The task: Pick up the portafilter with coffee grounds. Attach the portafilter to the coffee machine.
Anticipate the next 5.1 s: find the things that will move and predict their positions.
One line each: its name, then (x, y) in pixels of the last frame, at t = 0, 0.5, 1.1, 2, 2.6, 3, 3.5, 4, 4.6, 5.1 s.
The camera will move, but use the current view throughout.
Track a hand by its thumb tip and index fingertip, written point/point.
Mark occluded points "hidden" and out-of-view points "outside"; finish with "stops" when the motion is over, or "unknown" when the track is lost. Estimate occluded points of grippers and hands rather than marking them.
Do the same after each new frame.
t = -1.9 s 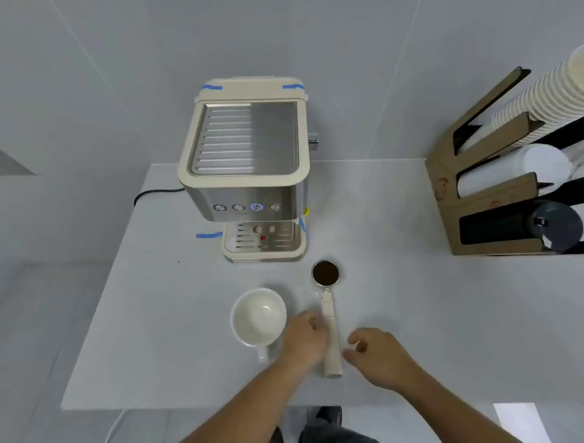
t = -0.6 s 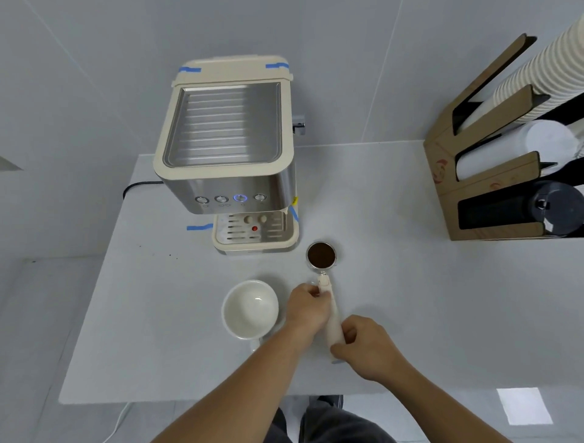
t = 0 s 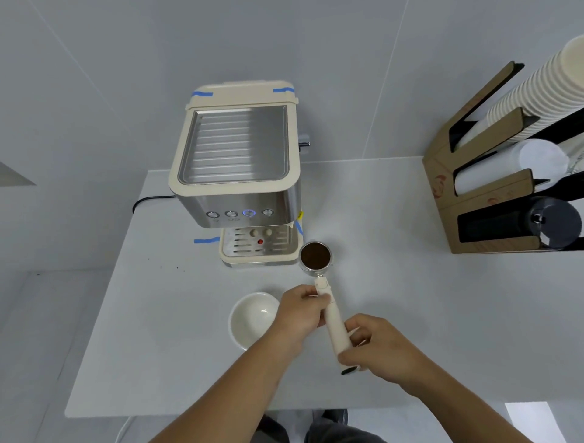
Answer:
portafilter with cream handle: (329, 306) (305, 309) (267, 316) (246, 291) (246, 263) (244, 254) (237, 249) (229, 244) (209, 237) (211, 239)
left hand: (327, 297)/(329, 296) (304, 299)/(306, 297) (267, 306)/(268, 303) (191, 176)/(199, 180) (244, 155)/(250, 133) (243, 157)/(249, 128) stops
right hand: (341, 362)/(341, 340) (311, 346)/(303, 335) (267, 360)/(260, 340) (239, 326)/(237, 309) (235, 297)/(234, 281) (232, 287)/(232, 270) (221, 277)/(225, 254) (208, 264)/(220, 245) (182, 245)/(202, 233) (183, 249)/(204, 234)

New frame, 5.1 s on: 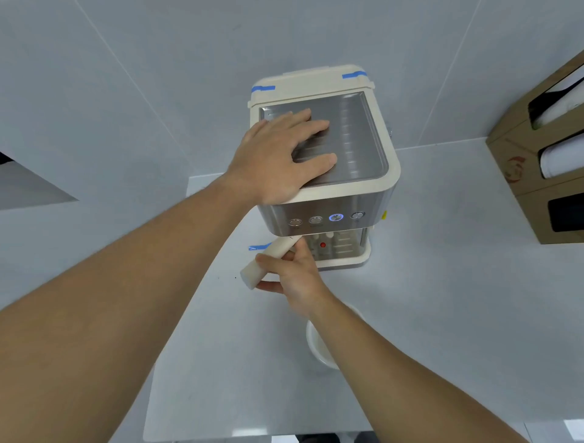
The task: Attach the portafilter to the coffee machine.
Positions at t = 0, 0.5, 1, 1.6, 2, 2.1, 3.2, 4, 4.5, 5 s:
portafilter with cream handle: (280, 247) (280, 246) (262, 234) (262, 233) (256, 224) (257, 227) (325, 254) (329, 252) stops
left hand: (331, 154)/(324, 120) (331, 153)/(325, 122) (332, 152)/(325, 123) (331, 153)/(326, 119) (331, 152)/(326, 118) (332, 152)/(326, 119) (349, 155)/(329, 116) (346, 152)/(328, 114) (326, 145)/(318, 152) (282, 227)/(294, 223)
right hand: (255, 261)/(271, 242) (253, 262)/(269, 242) (236, 238)/(256, 225) (242, 234)/(262, 217) (238, 220)/(253, 213) (236, 231)/(253, 217) (309, 285)/(303, 260) (315, 283)/(313, 263) (330, 275)/(316, 254) (373, 277)/(364, 270)

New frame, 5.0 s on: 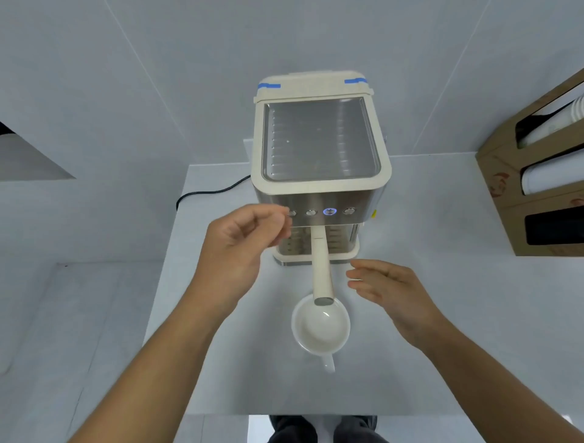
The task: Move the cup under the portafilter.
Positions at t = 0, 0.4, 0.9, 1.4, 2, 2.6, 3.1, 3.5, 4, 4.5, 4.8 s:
white ceramic cup: (320, 324) (320, 324) (322, 326) (322, 327) (320, 294) (316, 257) (316, 247) (318, 243) (316, 235) stops
left hand: (277, 218)/(289, 214) (278, 317)/(286, 319) (300, 342)/(301, 334) (301, 342)/(304, 331) (297, 306)/(302, 295) (290, 267)/(295, 259) (287, 251)/(295, 250) (288, 243)/(294, 244) (287, 232)/(294, 231) (291, 256)/(292, 246) (293, 255)/(292, 240)
right hand: (358, 273)/(350, 266) (364, 312)/(359, 303) (351, 325)/(345, 315) (347, 328)/(342, 315) (343, 298)/(339, 286) (339, 268)/(336, 256) (336, 264)/(335, 254) (336, 262)/(335, 251) (336, 255)/(333, 244) (336, 255)/(332, 249) (336, 253)/(330, 245)

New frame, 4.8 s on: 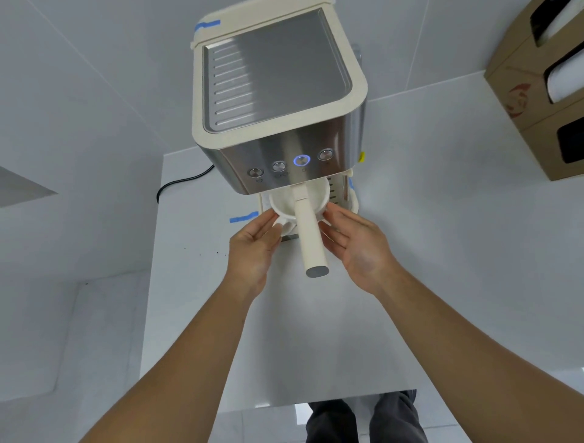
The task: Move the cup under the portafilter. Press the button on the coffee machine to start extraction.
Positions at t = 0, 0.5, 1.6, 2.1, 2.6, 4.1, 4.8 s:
left hand: (281, 226)/(277, 210) (278, 220)/(275, 204) (201, 201)/(210, 192) (169, 96)/(178, 79) (243, 154)/(242, 110) (248, 153)/(234, 97) (248, 153)/(234, 97)
right hand: (329, 215)/(321, 207) (326, 207)/(319, 203) (373, 153)/(363, 162) (335, 25)/(323, 49) (309, 133)/(308, 124) (300, 160)/(295, 101) (303, 159)/(293, 98)

